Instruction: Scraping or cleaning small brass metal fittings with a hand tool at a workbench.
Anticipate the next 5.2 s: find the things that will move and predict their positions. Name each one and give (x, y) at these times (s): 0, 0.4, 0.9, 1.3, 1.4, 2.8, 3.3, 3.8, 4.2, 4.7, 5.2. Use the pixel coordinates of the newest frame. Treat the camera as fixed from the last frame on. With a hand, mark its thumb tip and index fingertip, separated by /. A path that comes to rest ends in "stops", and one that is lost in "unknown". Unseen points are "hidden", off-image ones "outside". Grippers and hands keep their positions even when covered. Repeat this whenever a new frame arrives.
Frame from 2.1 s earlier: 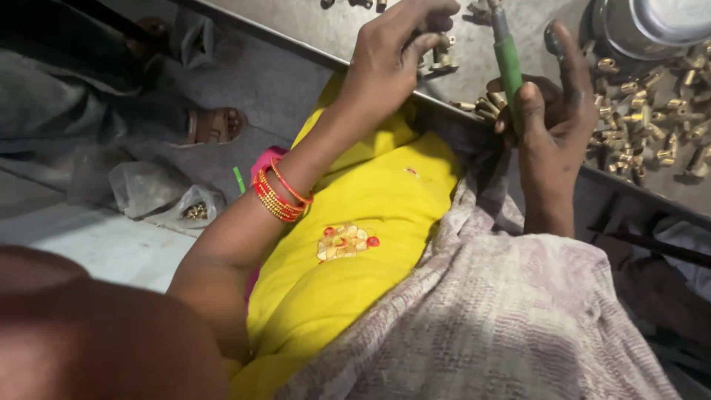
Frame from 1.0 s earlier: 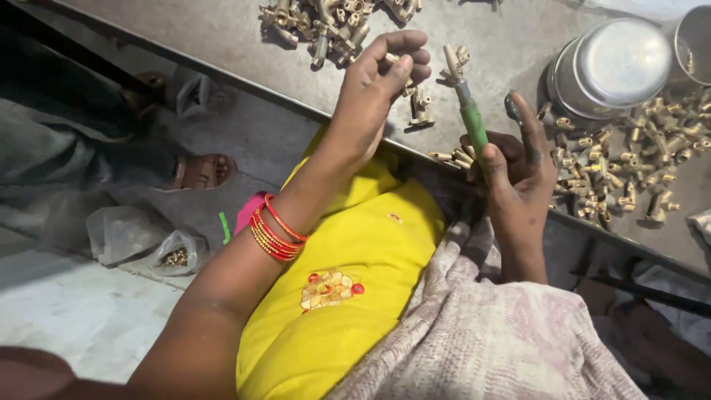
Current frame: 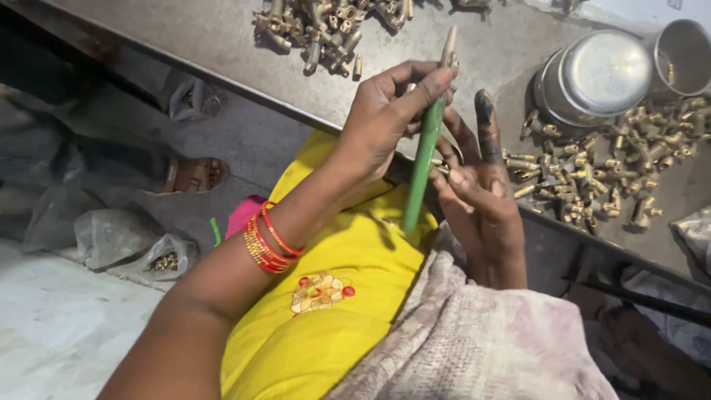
green-handled metal tool: (429, 139) (427, 210) (429, 213) (423, 212) (420, 211) (444, 147) (450, 143) (455, 151) (461, 153) (464, 147) (533, 129)
small brass valve fitting: hidden hidden hidden hidden hidden (414, 61) (426, 62) (435, 67) (408, 40) (434, 74) (542, 29)
left hand: (442, 77)/(452, 78) (464, 130)/(462, 139) (469, 134)/(469, 145) (464, 134)/(470, 147) (466, 136)/(471, 149) (400, 24)/(431, 35) (416, 48)/(438, 19) (421, 55)/(438, 18) (403, 33)/outside (431, 72)/(445, 40) (353, 58)/(362, 38)
right hand: (450, 175)/(482, 100) (447, 162)/(500, 85) (453, 141)/(515, 75) (433, 127)/(506, 59) (437, 123)/(496, 66) (448, 166)/(500, 99) (462, 159)/(491, 97) (480, 164)/(453, 156) (476, 167)/(504, 108) (474, 162)/(507, 98) (530, 159)/(540, 104)

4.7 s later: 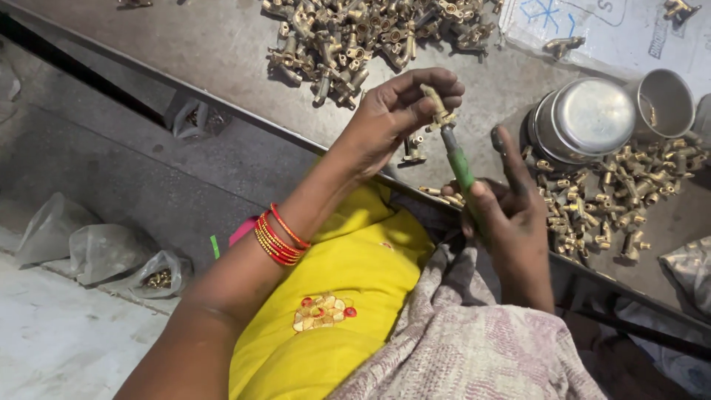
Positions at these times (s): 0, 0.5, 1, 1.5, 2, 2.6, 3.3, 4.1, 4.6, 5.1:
green-handled metal tool: (463, 176) (527, 161) (511, 176) (478, 184) (459, 178) (447, 182) (446, 179) (426, 233) (422, 230) (438, 174)
small brass valve fitting: (437, 108) (535, 74) (682, 23) (682, 23) hidden hidden hidden hidden hidden hidden
small brass valve fitting: hidden hidden hidden (431, 100) (435, 112) (435, 113) hidden hidden (439, 168) (393, 115)
left hand: (434, 106)/(448, 79) (363, 90)/(372, 73) (401, 52)/(403, 56) (440, 96)/(422, 89) (441, 100)/(420, 89) (435, 109)/(446, 81) (444, 140)/(451, 125) (473, 171)/(470, 180) (468, 171)/(465, 179) (425, 109)/(421, 114)
right hand: (473, 189)/(503, 133) (524, 189)/(533, 138) (517, 190)/(556, 146) (484, 201)/(514, 156) (461, 192)/(499, 142) (455, 196)/(482, 147) (452, 198)/(493, 143) (445, 169)/(521, 116) (451, 146)/(467, 107) (443, 197)/(476, 146)

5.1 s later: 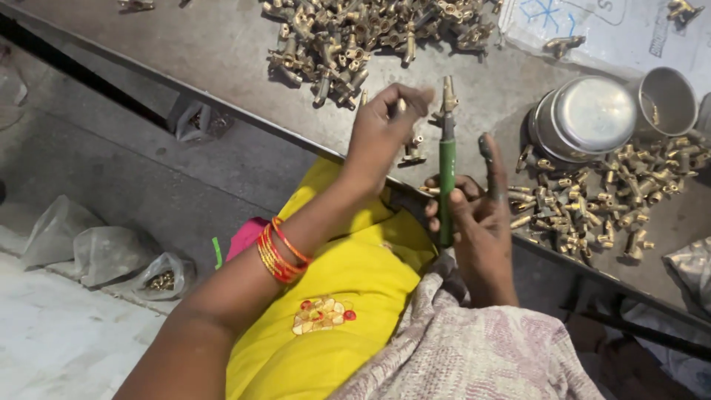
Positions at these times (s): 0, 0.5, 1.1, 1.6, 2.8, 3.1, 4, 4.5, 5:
green-handled metal tool: (447, 169) (445, 170) (453, 173) (463, 178) (526, 153) (488, 170) (477, 169) (470, 172) (465, 187)
small brass valve fitting: (401, 109) (419, 101) (431, 100) (399, 48) hidden hidden hidden hidden hidden
small brass valve fitting: hidden hidden hidden hidden hidden hidden (441, 114) (446, 101) (400, 89)
left hand: (434, 102)/(429, 108) (410, 71)/(431, 77) (430, 102)/(442, 67) (392, 48)/(396, 13) (424, 41)/(414, 30) (426, 50)/(423, 44) (425, 110)/(442, 94) (452, 116)/(457, 76) (410, 95)/(420, 64)
right hand: (451, 192)/(485, 141) (442, 197)/(490, 139) (465, 188)/(496, 136) (478, 197)/(500, 143) (532, 168)/(585, 126) (493, 189)/(532, 143) (492, 179)/(518, 126) (478, 190)/(496, 141) (478, 196)/(502, 152)

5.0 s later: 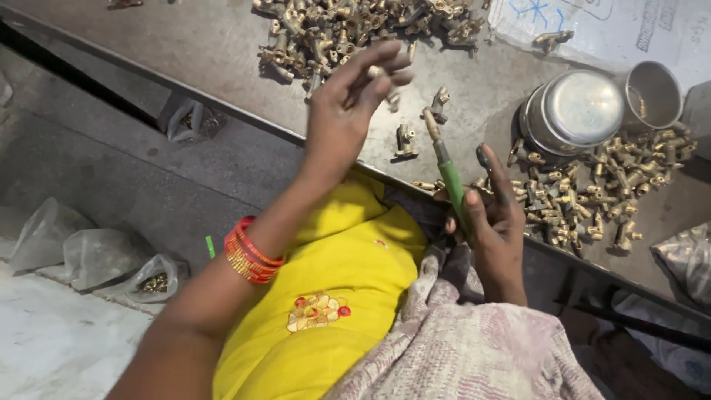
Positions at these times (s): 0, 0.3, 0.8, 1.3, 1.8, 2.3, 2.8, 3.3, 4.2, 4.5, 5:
green-handled metal tool: (452, 183) (444, 185) (422, 188) (425, 216) (419, 219) (408, 222) (421, 175) (423, 174) (447, 161) (436, 168) (449, 173)
small brass valve fitting: (384, 87) (391, 133) (418, 138) hidden hidden hidden (405, 123) (375, 94) (414, 97) (413, 94) (387, 55)
left hand: (394, 92)/(403, 61) (401, 142)/(412, 121) (443, 131)/(446, 132) (457, 149)/(457, 155) (454, 150)/(456, 165) (455, 153)/(453, 165) (438, 121)/(435, 126) (382, 58)/(397, 73) (408, 84)/(423, 64) (410, 96)/(421, 62) (384, 57)/(387, 16)
right hand: (465, 192)/(488, 147) (451, 203)/(485, 155) (442, 185)/(486, 124) (462, 173)/(495, 98) (428, 161)/(504, 92) (450, 127)/(445, 94) (440, 181)/(460, 137) (433, 200)/(473, 145) (452, 180)/(495, 129) (459, 185)/(464, 147) (464, 192)/(492, 137)

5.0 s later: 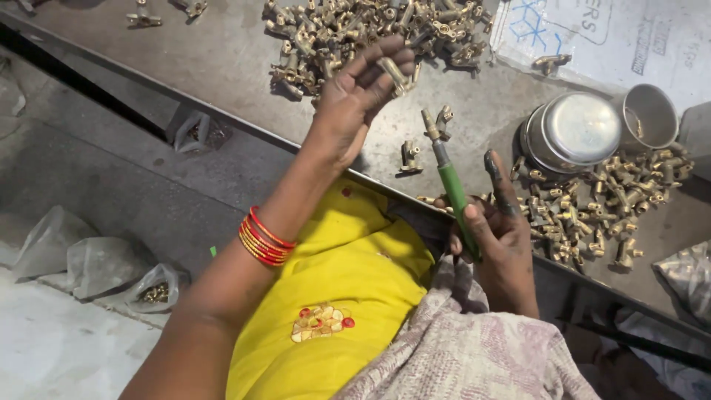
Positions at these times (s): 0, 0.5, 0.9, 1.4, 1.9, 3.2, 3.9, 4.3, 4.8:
green-handled metal tool: (453, 189) (458, 177) (443, 195) (535, 170) (514, 190) (457, 179) (438, 181) (419, 234) (417, 234)
small brass valve fitting: (396, 77) (425, 119) (406, 156) (541, 98) (699, 30) hidden hidden hidden hidden
small brass valve fitting: hidden hidden hidden hidden (470, 94) (426, 120) (431, 153) (435, 171) hidden
left hand: (391, 76)/(394, 38) (417, 110)/(425, 86) (400, 134)/(409, 117) (463, 78)/(481, 54) (467, 76)/(471, 73) (427, 115)/(429, 78) (439, 141)/(446, 126) (463, 173)/(461, 179) (458, 168)/(458, 182)
right hand: (469, 208)/(496, 155) (463, 201)/(493, 154) (458, 219)/(468, 167) (532, 195)/(583, 156) (511, 216)/(551, 177) (466, 204)/(503, 153) (447, 208)/(479, 148) (442, 172)/(525, 109) (428, 179)/(511, 112)

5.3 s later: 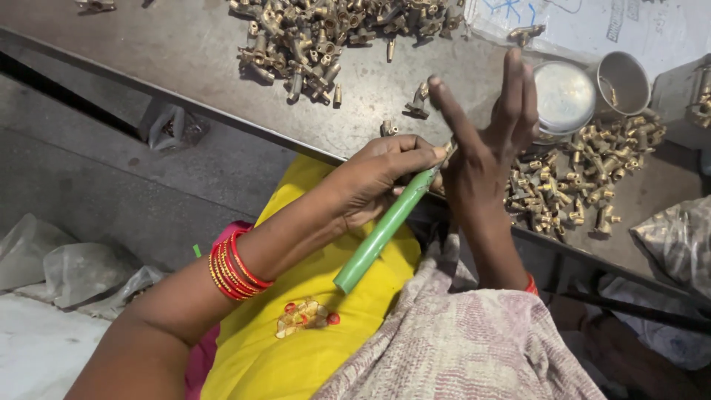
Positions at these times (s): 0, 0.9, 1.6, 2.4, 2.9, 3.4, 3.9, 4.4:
green-handled metal tool: (391, 222) (421, 165) (420, 157) (433, 156) (441, 166) (441, 167) (556, 140) (480, 154)
small brass valve fitting: hidden hidden (393, 94) (407, 75) (394, 70) (414, 101) hidden hidden
left hand: (439, 152)/(440, 164) (394, 79)/(396, 92) (394, 60)/(400, 53) (391, 70)/(405, 38) (388, 69)/(395, 33) (410, 100)/(421, 76) (412, 68)/(418, 52) (430, 48)/(437, 42)
right hand: (469, 116)/(437, 89) (427, 184)/(461, 131) (432, 179)/(475, 119) (457, 175)/(432, 171) (455, 183)/(484, 131) (451, 184)/(479, 134) (555, 157)/(606, 117) (493, 182)/(533, 127)

